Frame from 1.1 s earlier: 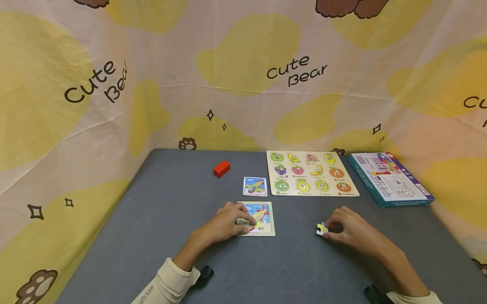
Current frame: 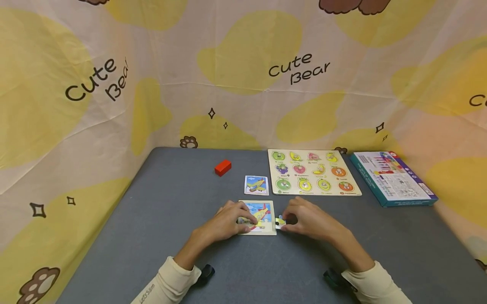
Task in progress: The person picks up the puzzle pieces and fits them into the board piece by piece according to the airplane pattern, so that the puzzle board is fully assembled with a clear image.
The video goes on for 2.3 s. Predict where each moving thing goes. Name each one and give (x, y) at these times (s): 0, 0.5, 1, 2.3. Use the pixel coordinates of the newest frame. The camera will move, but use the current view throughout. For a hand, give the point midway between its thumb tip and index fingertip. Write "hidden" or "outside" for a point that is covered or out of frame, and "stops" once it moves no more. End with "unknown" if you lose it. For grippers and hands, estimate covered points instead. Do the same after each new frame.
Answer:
small yellow and white puzzle piece: (281, 223) (268, 225) (267, 225) (265, 226)
right hand: (280, 227) (269, 228) (267, 227) (265, 227)

